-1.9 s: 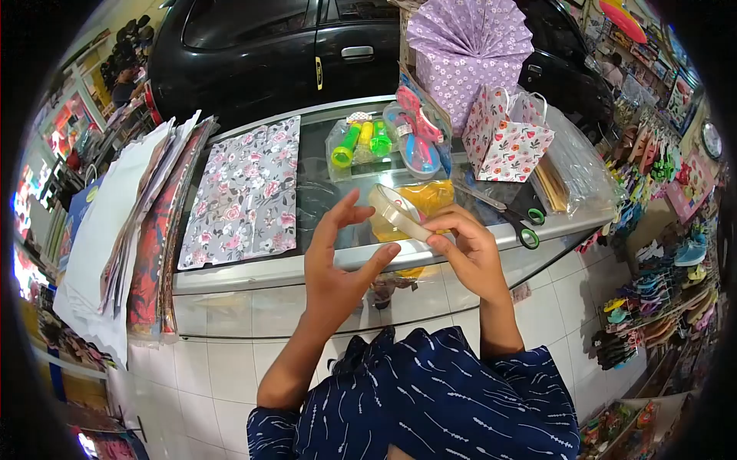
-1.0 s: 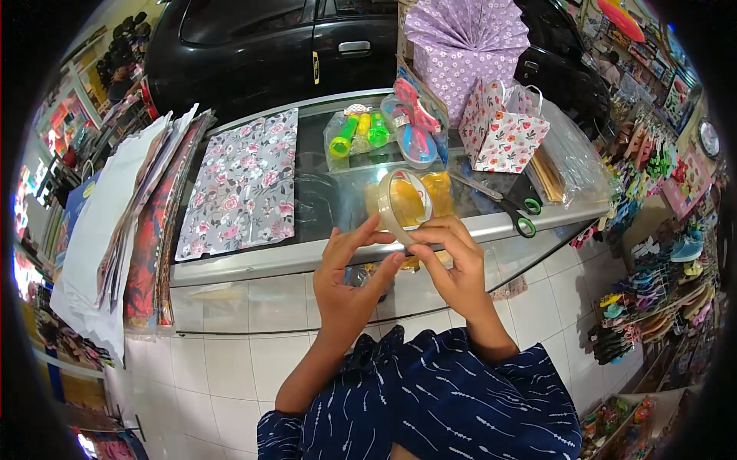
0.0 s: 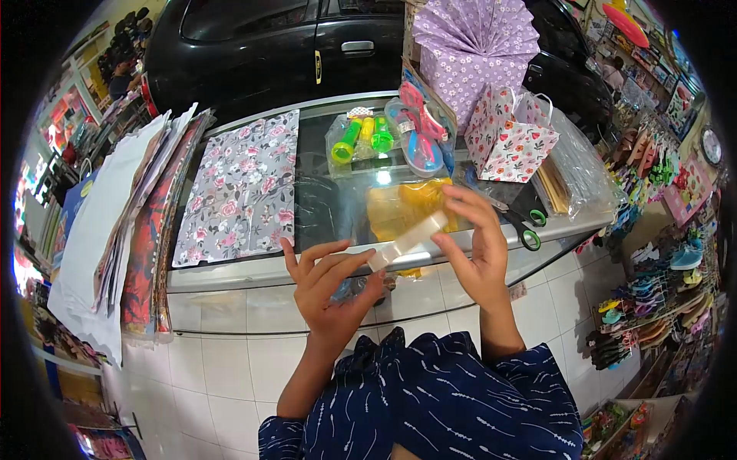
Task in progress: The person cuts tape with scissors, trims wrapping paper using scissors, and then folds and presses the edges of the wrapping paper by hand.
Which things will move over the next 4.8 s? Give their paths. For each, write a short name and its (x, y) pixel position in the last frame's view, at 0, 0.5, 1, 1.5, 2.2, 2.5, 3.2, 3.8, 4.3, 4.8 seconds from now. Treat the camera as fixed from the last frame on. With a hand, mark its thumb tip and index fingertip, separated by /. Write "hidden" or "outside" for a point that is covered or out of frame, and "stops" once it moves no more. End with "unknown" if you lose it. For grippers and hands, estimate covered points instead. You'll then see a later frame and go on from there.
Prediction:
roll of clear tape: (408, 240) (388, 241) (387, 256) (374, 234) (383, 257) (370, 260) (364, 268) (386, 258) (372, 280) (389, 228)
left hand: (373, 272)/(366, 262) (366, 269)/(344, 238) (362, 265)/(359, 246) (355, 249)/(342, 240) (363, 266)/(359, 243) (346, 261)/(345, 245) (369, 292)/(354, 271) (360, 268)/(353, 242) (351, 257)/(355, 247) (377, 256)/(367, 230)
right hand: (430, 240)/(445, 206) (419, 253)/(420, 229) (416, 272)/(410, 244) (402, 279)/(404, 255) (398, 285)/(391, 253) (402, 292)/(396, 259) (403, 275)/(391, 256) (401, 292)/(391, 259) (403, 297)/(390, 266) (396, 276)/(394, 247)

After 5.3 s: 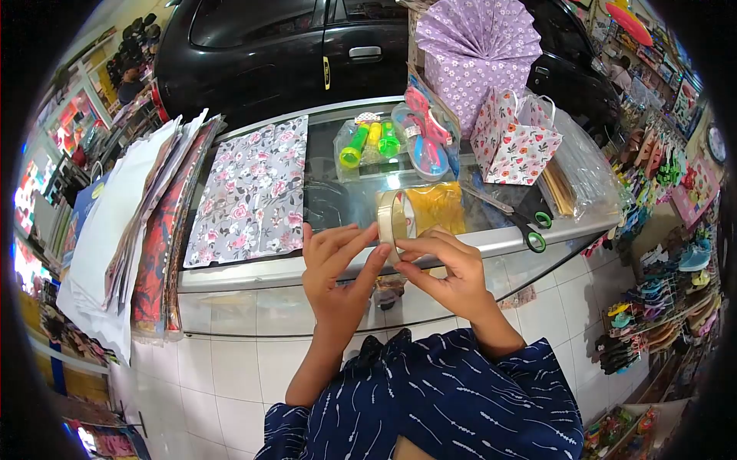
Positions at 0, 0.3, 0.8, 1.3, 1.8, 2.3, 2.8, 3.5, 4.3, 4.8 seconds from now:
roll of clear tape: (396, 227) (394, 231) (388, 231) (391, 241) (378, 252) (393, 252) (378, 280) (392, 271) (351, 245) (348, 202)
left hand: (384, 252)/(377, 229) (385, 254)/(379, 232) (380, 264)/(379, 239) (376, 273)/(371, 270) (385, 281)/(361, 242) (395, 288)/(374, 253) (360, 271)/(349, 274) (383, 288)/(359, 266) (343, 245)/(347, 212) (342, 237)/(329, 204)
right hand: (402, 270)/(400, 241) (401, 273)/(400, 243) (399, 280)/(395, 254) (393, 287)/(390, 262) (392, 297)/(388, 265) (397, 304)/(391, 271) (403, 304)/(385, 278) (421, 275)/(416, 255) (389, 273)/(364, 243) (351, 255)/(358, 221)

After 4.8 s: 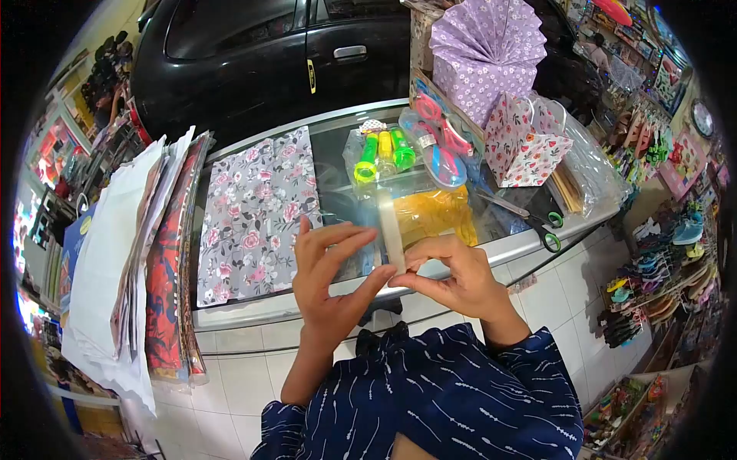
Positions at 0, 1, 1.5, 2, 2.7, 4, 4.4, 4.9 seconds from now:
roll of clear tape: (391, 232) (387, 235) (385, 265) (399, 263) (395, 273) (386, 275) (394, 276) (398, 278)
left hand: (386, 268)/(372, 236) (364, 260)/(389, 258) (364, 276)/(391, 283) (359, 281)/(393, 288) (349, 289)/(371, 302) (342, 289)/(363, 294) (350, 290)/(368, 295) (367, 294)/(368, 282)
right hand: (399, 285)/(407, 252) (385, 290)/(393, 262) (390, 257)/(377, 245) (384, 290)/(369, 270) (379, 307)/(365, 282) (373, 296)/(349, 282) (376, 304)/(361, 284) (402, 275)/(393, 258)

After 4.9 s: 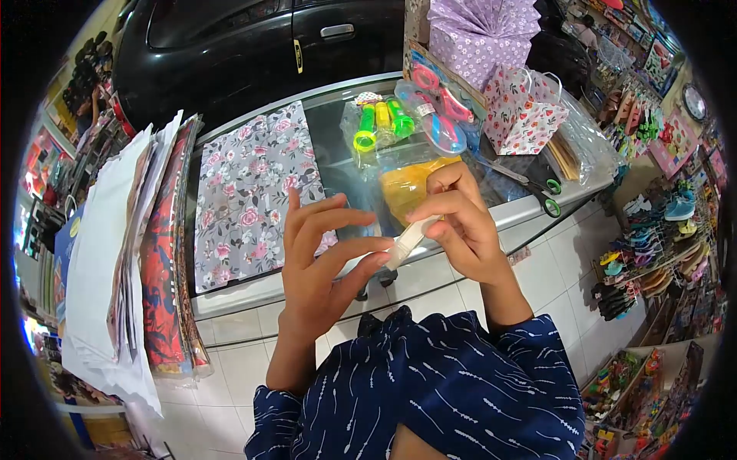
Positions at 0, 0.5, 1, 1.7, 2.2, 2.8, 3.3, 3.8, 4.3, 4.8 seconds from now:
roll of clear tape: (412, 239) (411, 231) (399, 226) (407, 206) (414, 224) (412, 247) (423, 194) (445, 199) stops
strip of clear tape: hidden hidden hidden hidden hidden hidden (375, 226) (389, 233) (389, 242) (401, 245)
left hand: (381, 259)/(383, 244) (361, 239)/(360, 247) (358, 222)/(354, 231) (359, 233)/(356, 229) (382, 237)/(368, 237) (370, 243)/(366, 242) (333, 247)/(345, 242) (348, 255)/(354, 253) (351, 269)/(349, 265) (404, 274)/(373, 275)
right hand: (419, 234)/(409, 217) (409, 226)/(399, 209) (396, 210)/(389, 199) (415, 185)/(407, 172) (416, 211)/(408, 197) (400, 206)/(396, 200) (434, 166)/(439, 175) (476, 170)/(480, 171) (550, 200)/(543, 179) (551, 209)/(541, 181)

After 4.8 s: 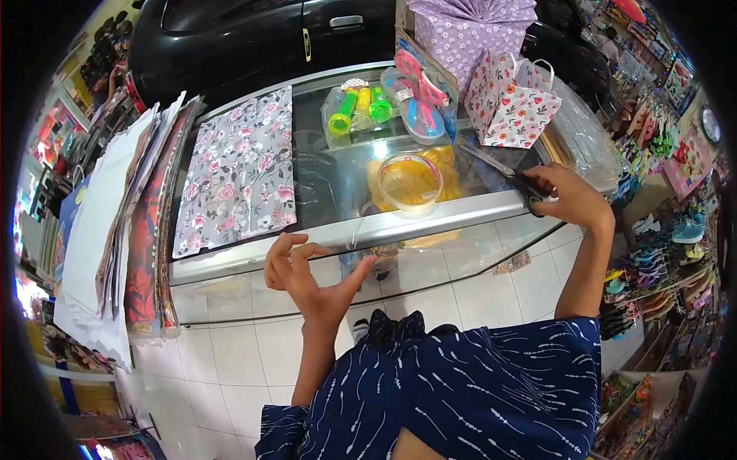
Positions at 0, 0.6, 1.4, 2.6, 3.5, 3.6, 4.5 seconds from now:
black and green scissors: (515, 176) (515, 176) (518, 183) (380, 262) (380, 262) (380, 262) (502, 175)
strip of clear tape: (358, 227) (361, 224) (351, 229) (342, 238) (340, 239) (340, 239) (291, 200)
left hand: (361, 258)/(322, 253) (356, 250)/(341, 251) (331, 248)/(327, 242) (321, 242)/(315, 242) (316, 242)/(312, 241) (315, 242)/(313, 242) (267, 199)/(263, 198)
right hand: (537, 207)/(528, 175) (536, 207)/(529, 175) (539, 213)/(533, 184) (393, 306)/(376, 287) (393, 301)/(379, 290) (393, 302)/(380, 288) (531, 202)/(526, 172)

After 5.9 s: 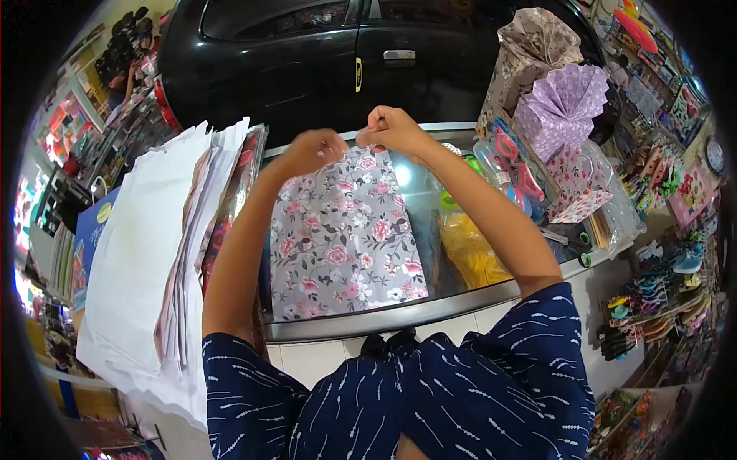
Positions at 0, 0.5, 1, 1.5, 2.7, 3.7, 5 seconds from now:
left hand: (343, 155)/(342, 149) (356, 199)/(346, 151) (357, 201)/(344, 149) unknown
right hand: (359, 141)/(368, 128) (358, 139)/(365, 130) (354, 155)/(357, 139) (354, 156)/(355, 139) (354, 160)/(353, 140) (354, 164)/(354, 141) (347, 144)/(349, 139)

